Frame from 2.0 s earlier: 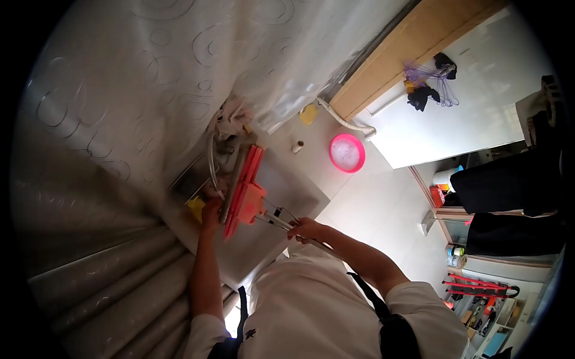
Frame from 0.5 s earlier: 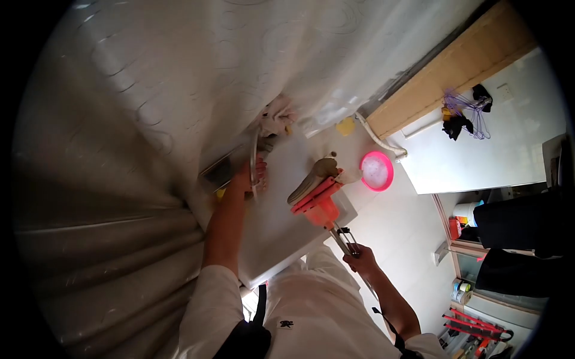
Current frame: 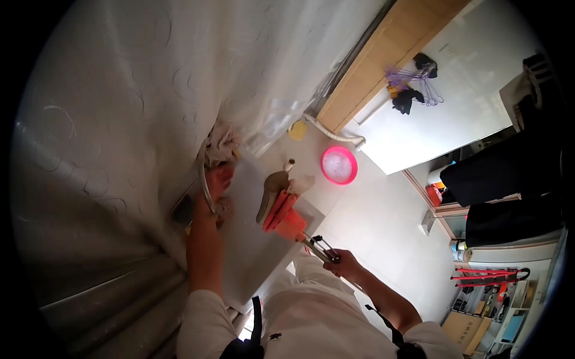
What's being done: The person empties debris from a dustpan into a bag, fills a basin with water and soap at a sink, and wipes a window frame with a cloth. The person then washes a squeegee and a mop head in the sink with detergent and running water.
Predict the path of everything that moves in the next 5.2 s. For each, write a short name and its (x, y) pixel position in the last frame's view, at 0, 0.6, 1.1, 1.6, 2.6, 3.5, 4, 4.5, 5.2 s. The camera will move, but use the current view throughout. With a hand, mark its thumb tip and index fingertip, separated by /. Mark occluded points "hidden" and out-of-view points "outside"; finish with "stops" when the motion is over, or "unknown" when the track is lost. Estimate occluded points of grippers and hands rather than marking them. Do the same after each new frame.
sponge mop with coral head and metal handle: (289, 223) (341, 256) (451, 287) (488, 292) (499, 331) outside (496, 351) (490, 340) (489, 343)
left hand: (215, 168)/(222, 167) (333, 261)/(327, 252) (448, 294)/(447, 284) (489, 297)/(485, 298) (496, 334)/(496, 335) (488, 330)/(488, 330) stops
right hand: (325, 266)/(324, 258) (368, 284)/(369, 269) (436, 306)/(449, 297) (465, 316)/(468, 317) (500, 329)/(500, 338) unknown

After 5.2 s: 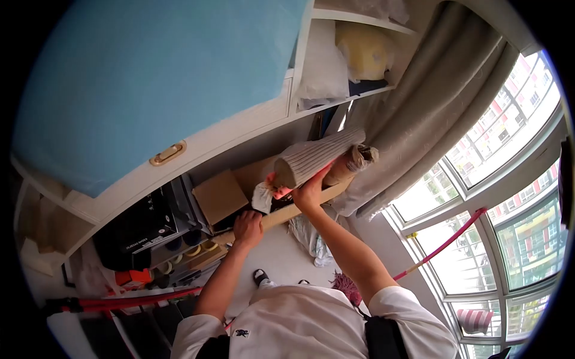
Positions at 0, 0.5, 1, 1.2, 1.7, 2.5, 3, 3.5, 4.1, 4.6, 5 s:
sponge mop with coral head and metal handle: (310, 164) (289, 171) (282, 155) (284, 159) stops
red string mop with pink handle: (406, 273) (406, 273) (406, 273) (406, 273) (406, 273) (406, 273) (406, 273) (406, 273) (397, 277) (406, 316) outside
left hand: (260, 223)/(259, 218) (255, 213)/(252, 208) (248, 200)/(246, 191) (246, 200)/(244, 188) (255, 285)/(244, 276) outside outside outside (422, 270)/(414, 258) (439, 323)/(436, 321) outside
right hand: (291, 179)/(331, 163) (299, 187)/(319, 164) (293, 161)/(305, 137) (297, 195)/(311, 172) (339, 263)/(346, 254) (292, 342)/(291, 338) outside outside outside outside unknown

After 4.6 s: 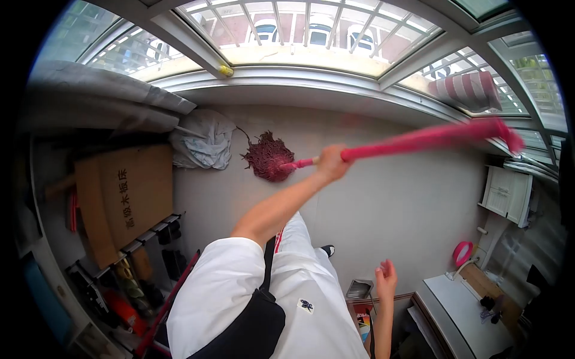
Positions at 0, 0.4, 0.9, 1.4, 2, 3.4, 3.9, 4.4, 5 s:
red string mop with pink handle: (310, 162) (402, 266) (470, 301) (536, 272) (544, 244) hidden hidden (540, 220) (545, 225)
left hand: (352, 157)/(344, 156) (429, 320)/(434, 317) (461, 320)/(464, 319) (528, 290)/(531, 288) (540, 256)/(541, 255) unknown
right hand: (381, 270)/(390, 261) outside outside unknown

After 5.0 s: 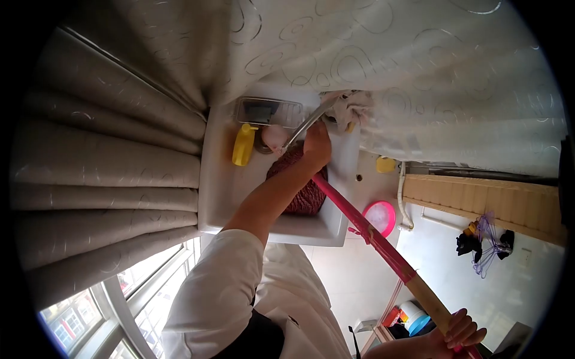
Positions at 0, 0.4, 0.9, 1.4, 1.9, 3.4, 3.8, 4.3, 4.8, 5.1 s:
red string mop with pink handle: (359, 223) (351, 226) (347, 211) (345, 201) (354, 205) (364, 204) (366, 204) (365, 203) (376, 151) (367, 129)
yellow pump bottle: (243, 145) (243, 145) (243, 145) (243, 145) (247, 150) (243, 169) (240, 170) (245, 173) (243, 165) (243, 165)
left hand: (324, 142)/(320, 121) (319, 152)/(307, 131) unknown
right hand: outside/(469, 343) outside/(461, 353) unknown

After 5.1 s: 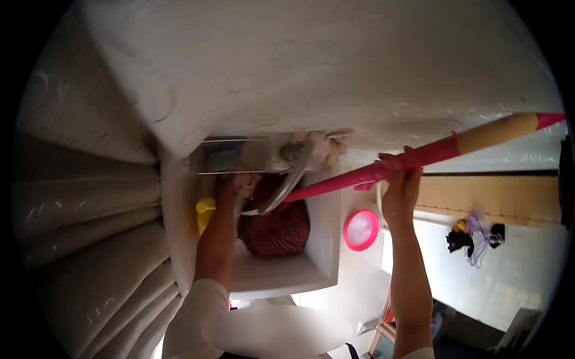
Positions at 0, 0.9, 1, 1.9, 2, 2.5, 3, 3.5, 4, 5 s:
red string mop with pink handle: (359, 177) (347, 181) stops
peach floral detergent bottle with red pump: (244, 184) (254, 239) (252, 240) (246, 285) (249, 285) (252, 284) (255, 283) (259, 291) stops
left hand: (238, 186)/(233, 170) (256, 242)/(249, 231) (256, 244)/(247, 233) (253, 282)/(260, 260) (254, 280)/(263, 262) (251, 267)/(261, 260) (245, 263)/(257, 259) (246, 269)/(260, 269) (243, 273)/(257, 271) (249, 277)/(261, 276)
right hand: (394, 162)/(403, 150) (253, 233)/(263, 219) (249, 233)/(259, 222) (264, 263)/(263, 251) (266, 264)/(264, 251) (262, 233)/(264, 220) (256, 222)/(257, 216) (255, 228)/(250, 233) (254, 224)/(247, 230) (261, 224)/(249, 226)

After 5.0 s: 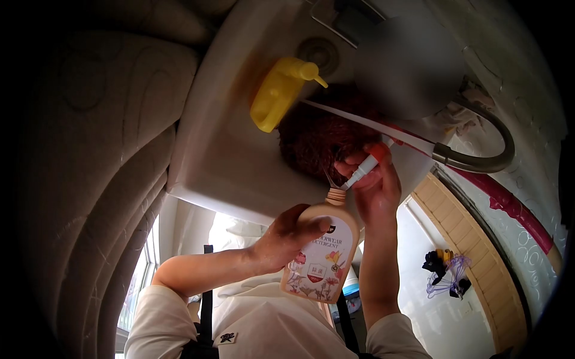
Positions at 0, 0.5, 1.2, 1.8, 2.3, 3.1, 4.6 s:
peach floral detergent bottle with red pump: (321, 251) (326, 256) (327, 209) (316, 211) (315, 222) (324, 210) (400, 46)
left hand: (327, 222)/(326, 217) (332, 222)/(335, 219) (334, 230)/(341, 195) (336, 236)/(351, 207) (340, 259)/(358, 222) (341, 223)/(355, 205) (428, 60)/(447, 41)
right hand: (391, 156)/(369, 145) (388, 152)/(366, 144) (363, 221)/(371, 197) (360, 235)/(371, 204) (365, 246)/(375, 212) (366, 202)/(362, 206) (356, 240)/(364, 218)

